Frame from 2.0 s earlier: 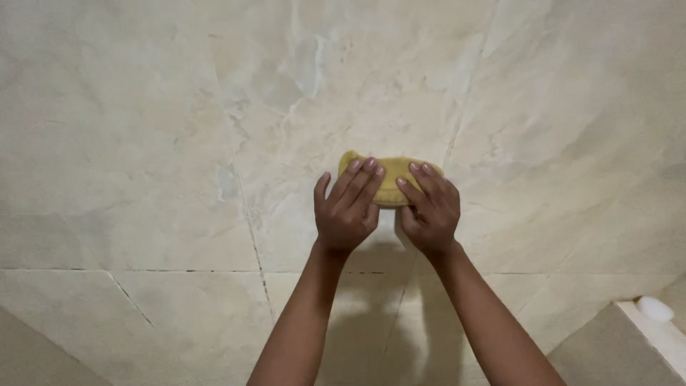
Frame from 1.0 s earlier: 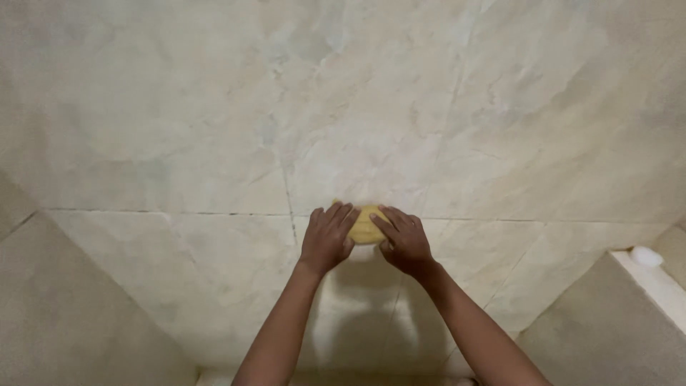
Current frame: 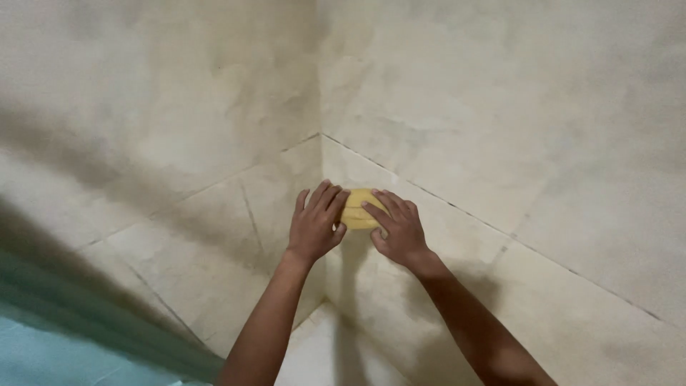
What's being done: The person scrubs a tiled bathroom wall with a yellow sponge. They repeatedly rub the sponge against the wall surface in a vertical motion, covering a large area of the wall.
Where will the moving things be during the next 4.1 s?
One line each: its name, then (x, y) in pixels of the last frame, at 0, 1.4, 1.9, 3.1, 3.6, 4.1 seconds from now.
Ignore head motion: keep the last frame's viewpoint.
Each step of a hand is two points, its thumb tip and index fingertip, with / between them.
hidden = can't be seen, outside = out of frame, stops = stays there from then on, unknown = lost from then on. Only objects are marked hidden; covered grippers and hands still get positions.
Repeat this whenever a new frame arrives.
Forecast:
yellow sponge: (359, 209) (541, 96) (531, 151) (622, 139) (571, 196) (511, 232)
left hand: (339, 221)/(345, 191) (504, 109)/(529, 76) (499, 151)/(524, 132) (584, 145)/(615, 120) (542, 196)/(562, 184) (482, 234)/(504, 218)
right hand: (378, 228)/(365, 203) (559, 123)/(569, 80) (539, 181)/(554, 143) (636, 166)/(653, 131) (584, 219)/(593, 193) (526, 254)/(531, 227)

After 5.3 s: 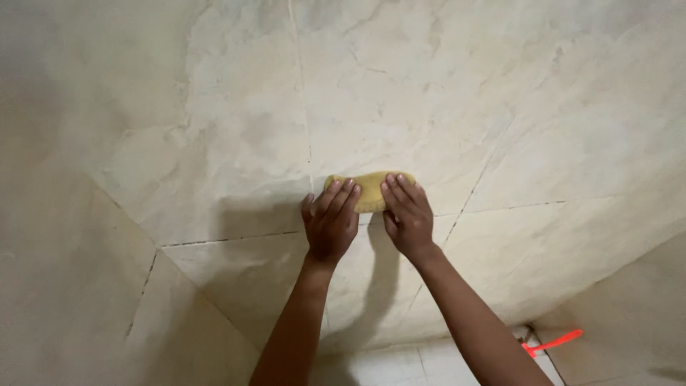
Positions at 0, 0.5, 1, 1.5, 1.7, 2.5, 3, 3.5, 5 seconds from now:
yellow sponge: (371, 192) (365, 180) (381, 135) (363, 219) (332, 193) (281, 168) (230, 215) (191, 155) (536, 88)
left hand: (350, 201)/(358, 187) (343, 197)/(346, 168) (354, 149)/(365, 125) (344, 232)/(350, 211) (313, 206)/(313, 182) (259, 183)/(260, 160) (214, 229)/(208, 204) (175, 175)/(160, 141) (502, 118)/(531, 59)
right hand: (389, 206)/(382, 184) (390, 192)/(384, 166) (405, 146)/(396, 124) (383, 231)/(375, 211) (358, 207)/(346, 190) (310, 181)/(290, 163) (264, 232)/(239, 211) (231, 172)/(190, 147) (542, 111)/(571, 55)

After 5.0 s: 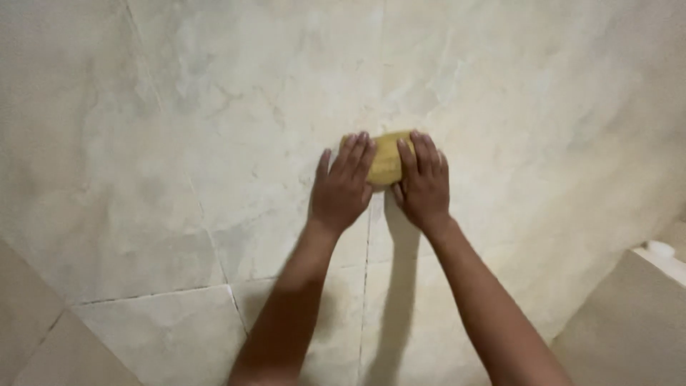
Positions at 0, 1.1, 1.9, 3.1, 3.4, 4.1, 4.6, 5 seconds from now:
yellow sponge: (385, 160) (384, 181) (384, 189) (454, 199) (485, 132) (451, 189) (444, 202) (471, 164)
left hand: (368, 180)/(371, 142) (367, 196)/(372, 171) (377, 210)/(371, 170) (380, 195)/(379, 165) (385, 196)/(384, 167) (384, 204)/(377, 172) (424, 225)/(435, 185) (452, 182)/(455, 152)
right hand: (399, 175)/(398, 139) (385, 196)/(394, 174) (390, 205)/(391, 171) (440, 218)/(442, 191) (460, 160)/(481, 122) (431, 210)/(443, 181) (445, 207)/(440, 184) (474, 179)/(474, 149)

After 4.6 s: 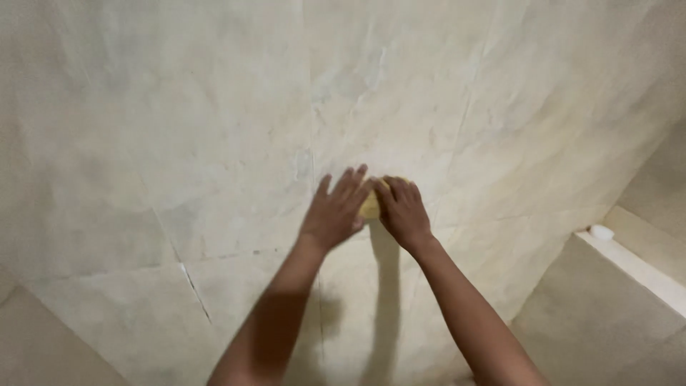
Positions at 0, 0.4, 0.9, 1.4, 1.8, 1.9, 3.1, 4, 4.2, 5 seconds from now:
yellow sponge: (381, 197) (401, 158) (395, 162) (400, 166) (402, 164) (402, 176) (435, 178) (412, 154) (396, 160) (385, 226)
left hand: (360, 221)/(368, 180) (383, 177)/(385, 146) (373, 176)/(382, 153) (379, 180)/(385, 158) (382, 176)/(384, 152) (383, 190)/(384, 164) (420, 191)/(425, 170) (393, 172)/(401, 143) (379, 176)/(385, 147) (371, 240)/(372, 215)
right hand: (383, 203)/(376, 179) (407, 174)/(402, 143) (399, 179)/(398, 149) (404, 184)/(401, 153) (414, 181)/(406, 156) (414, 193)/(406, 169) (448, 191)/(442, 169) (431, 171)/(423, 145) (415, 177)/(404, 149) (405, 238)/(391, 216)

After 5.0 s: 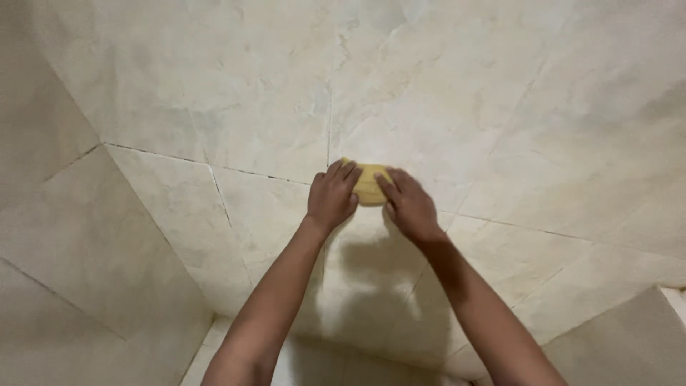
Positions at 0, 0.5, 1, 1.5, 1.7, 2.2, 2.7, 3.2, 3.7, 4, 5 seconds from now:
yellow sponge: (370, 184) (447, 132) (484, 130) (491, 167) (479, 189) (505, 153) (554, 132) (516, 214) (612, 137) (571, 185) (605, 157)
left hand: (351, 194)/(358, 169) (418, 147)/(432, 114) (455, 150)/(471, 114) (468, 182)/(482, 157) (455, 203)/(468, 180) (477, 174)/(498, 138) (479, 153)/(496, 123) (477, 161)/(493, 131) (473, 162)/(489, 132) (471, 162)/(488, 132) (474, 167)/(489, 137)
right hand: (389, 203)/(378, 175) (472, 151)/(459, 125) (511, 144)/(500, 119) (504, 188)/(501, 164) (485, 210)/(486, 186) (496, 180)/(520, 140) (540, 158)/(559, 119) (498, 236)/(512, 205) (577, 163)/(612, 116) (540, 201)/(570, 168) (572, 181)/(616, 144)

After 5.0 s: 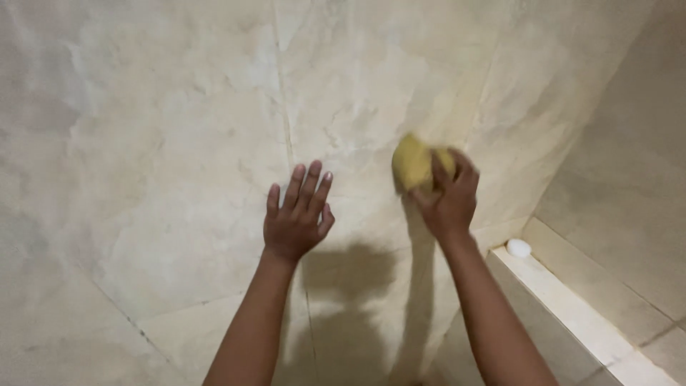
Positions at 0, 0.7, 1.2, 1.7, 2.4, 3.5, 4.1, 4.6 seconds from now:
yellow sponge: (427, 165) (400, 200) (370, 247) (398, 161) (357, 214) (335, 225) (319, 206) (299, 208)
left hand: (323, 204)/(325, 173) (322, 197)/(326, 167) (321, 198)/(325, 168) (320, 197)/(323, 167) (316, 196)/(316, 162) (317, 248)/(317, 221) (304, 232)/(303, 199) (280, 227)/(281, 202)
right hand: (411, 192)/(430, 153) (391, 224)/(402, 188) (361, 261)/(362, 235) (386, 188)/(393, 147) (352, 236)/(349, 201) (329, 246)/(321, 214) (324, 229)/(317, 191) (315, 227)/(301, 193)

